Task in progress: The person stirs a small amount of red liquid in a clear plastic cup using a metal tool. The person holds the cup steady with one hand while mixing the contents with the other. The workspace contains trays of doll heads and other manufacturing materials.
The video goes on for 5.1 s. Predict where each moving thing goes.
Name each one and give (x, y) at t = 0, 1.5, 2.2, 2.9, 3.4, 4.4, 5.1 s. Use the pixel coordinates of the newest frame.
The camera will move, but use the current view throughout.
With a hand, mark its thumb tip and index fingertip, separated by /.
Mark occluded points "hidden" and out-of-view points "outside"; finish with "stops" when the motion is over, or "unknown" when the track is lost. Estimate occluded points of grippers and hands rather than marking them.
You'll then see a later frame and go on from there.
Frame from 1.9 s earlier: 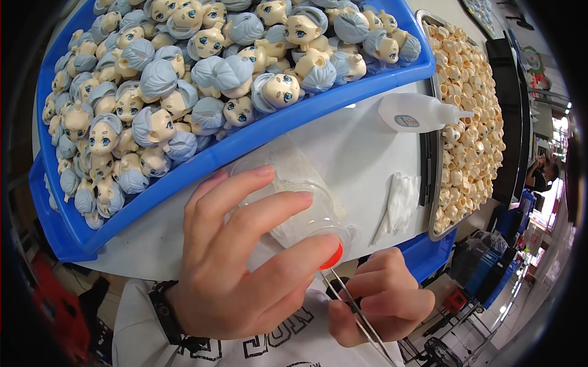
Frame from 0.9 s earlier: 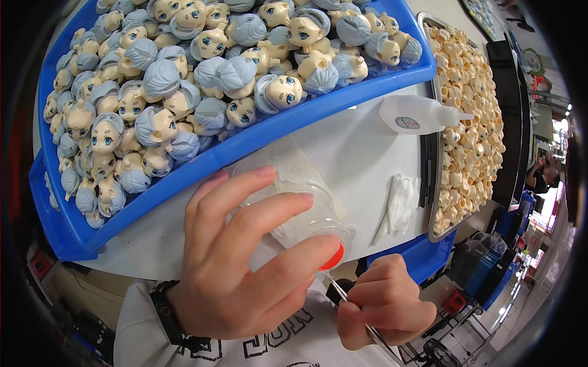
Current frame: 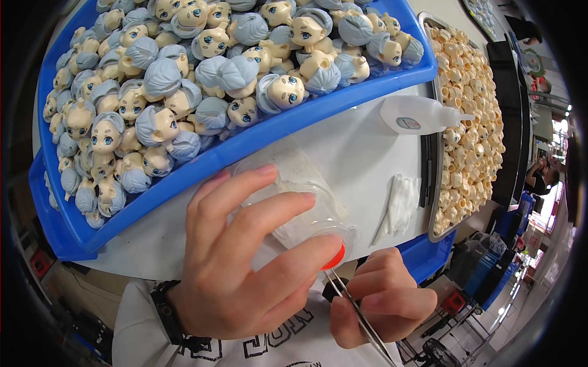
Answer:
right hand: (331, 294)/(376, 299) (333, 292)/(372, 302) (336, 292)/(368, 302) (339, 292)/(377, 299) (342, 290)/(365, 311) (337, 285)/(364, 302) (339, 298)/(373, 309)

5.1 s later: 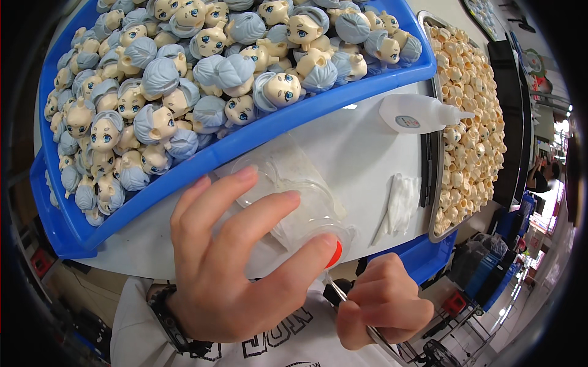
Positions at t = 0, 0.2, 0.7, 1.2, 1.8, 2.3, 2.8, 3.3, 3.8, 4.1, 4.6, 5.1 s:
metal tweezers: (365, 321) (369, 317) (361, 319) (365, 319) (366, 318) (365, 317) (366, 318) (364, 316) stops
left hand: (297, 267)/(317, 243) (295, 267)/(317, 243) (299, 267)/(317, 242) (292, 269)/(318, 247) (294, 267)/(324, 246) (298, 267)/(326, 244) (296, 267)/(324, 242) (305, 274)/(319, 243) (182, 332)/(195, 335) (268, 260)/(297, 262) (317, 249)/(361, 251) (294, 247)/(328, 246)
right hand: (337, 298)/(372, 309) (339, 298)/(381, 302) (335, 290)/(367, 310) (340, 286)/(370, 304) (338, 287)/(366, 300) (338, 285)/(365, 297) (341, 283)/(366, 302) (338, 284)/(363, 299) (328, 290)/(340, 303) (327, 288)/(340, 297) (320, 291)/(339, 296) (316, 290)/(340, 294)

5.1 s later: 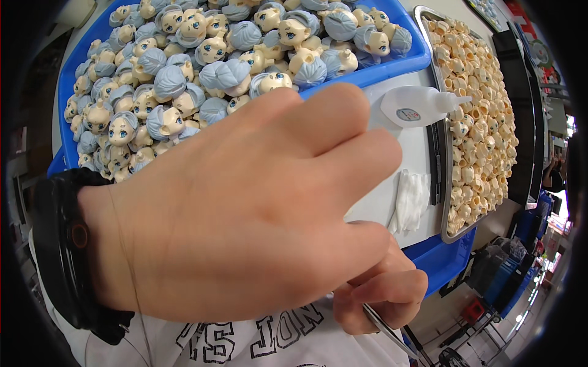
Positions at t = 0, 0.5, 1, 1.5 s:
left hand: (291, 238)/(324, 236) (297, 263)/(327, 244) (302, 257)/(322, 242) (299, 262)/(318, 240)
right hand: (320, 288)/(342, 292) (329, 284)/(351, 292) (332, 285)/(350, 298) (332, 298)/(383, 302)

